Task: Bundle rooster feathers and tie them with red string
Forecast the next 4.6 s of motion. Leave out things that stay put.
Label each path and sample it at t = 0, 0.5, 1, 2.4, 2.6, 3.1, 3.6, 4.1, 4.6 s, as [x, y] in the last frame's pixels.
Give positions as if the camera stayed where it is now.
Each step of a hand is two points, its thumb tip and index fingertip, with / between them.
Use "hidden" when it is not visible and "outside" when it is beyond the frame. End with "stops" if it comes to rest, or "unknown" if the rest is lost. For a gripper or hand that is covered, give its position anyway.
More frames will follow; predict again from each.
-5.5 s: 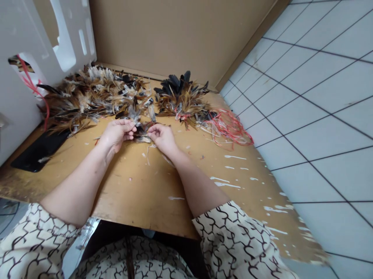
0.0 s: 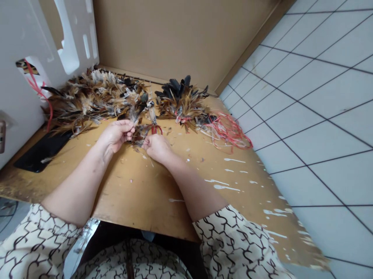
small bunch of brown and black rooster feathers: [138, 111] [140, 113] [147, 123] [147, 121] [142, 114] [143, 115] [148, 118] stops
left hand: [137, 126]/[133, 126] [139, 126]/[135, 127] [145, 132]/[143, 135] [145, 136]/[142, 137] [142, 133]/[139, 132] [143, 134]/[142, 133] stops
right hand: [144, 146]/[143, 148] [145, 129]/[150, 132] [143, 129]/[148, 132] [141, 131]/[146, 132] [145, 127]/[149, 132] [144, 130]/[147, 129] [142, 130]/[148, 130] [142, 132]/[147, 131] [146, 133]/[148, 132]

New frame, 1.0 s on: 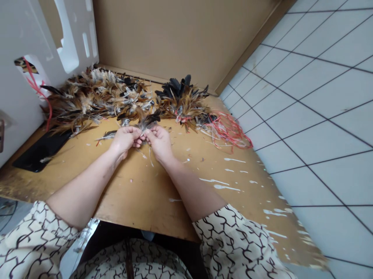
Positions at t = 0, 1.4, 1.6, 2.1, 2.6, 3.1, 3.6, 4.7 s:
small bunch of brown and black rooster feathers: [147, 122] [147, 121] [142, 114] [143, 114] [148, 117] [149, 119] [148, 118] [151, 124]

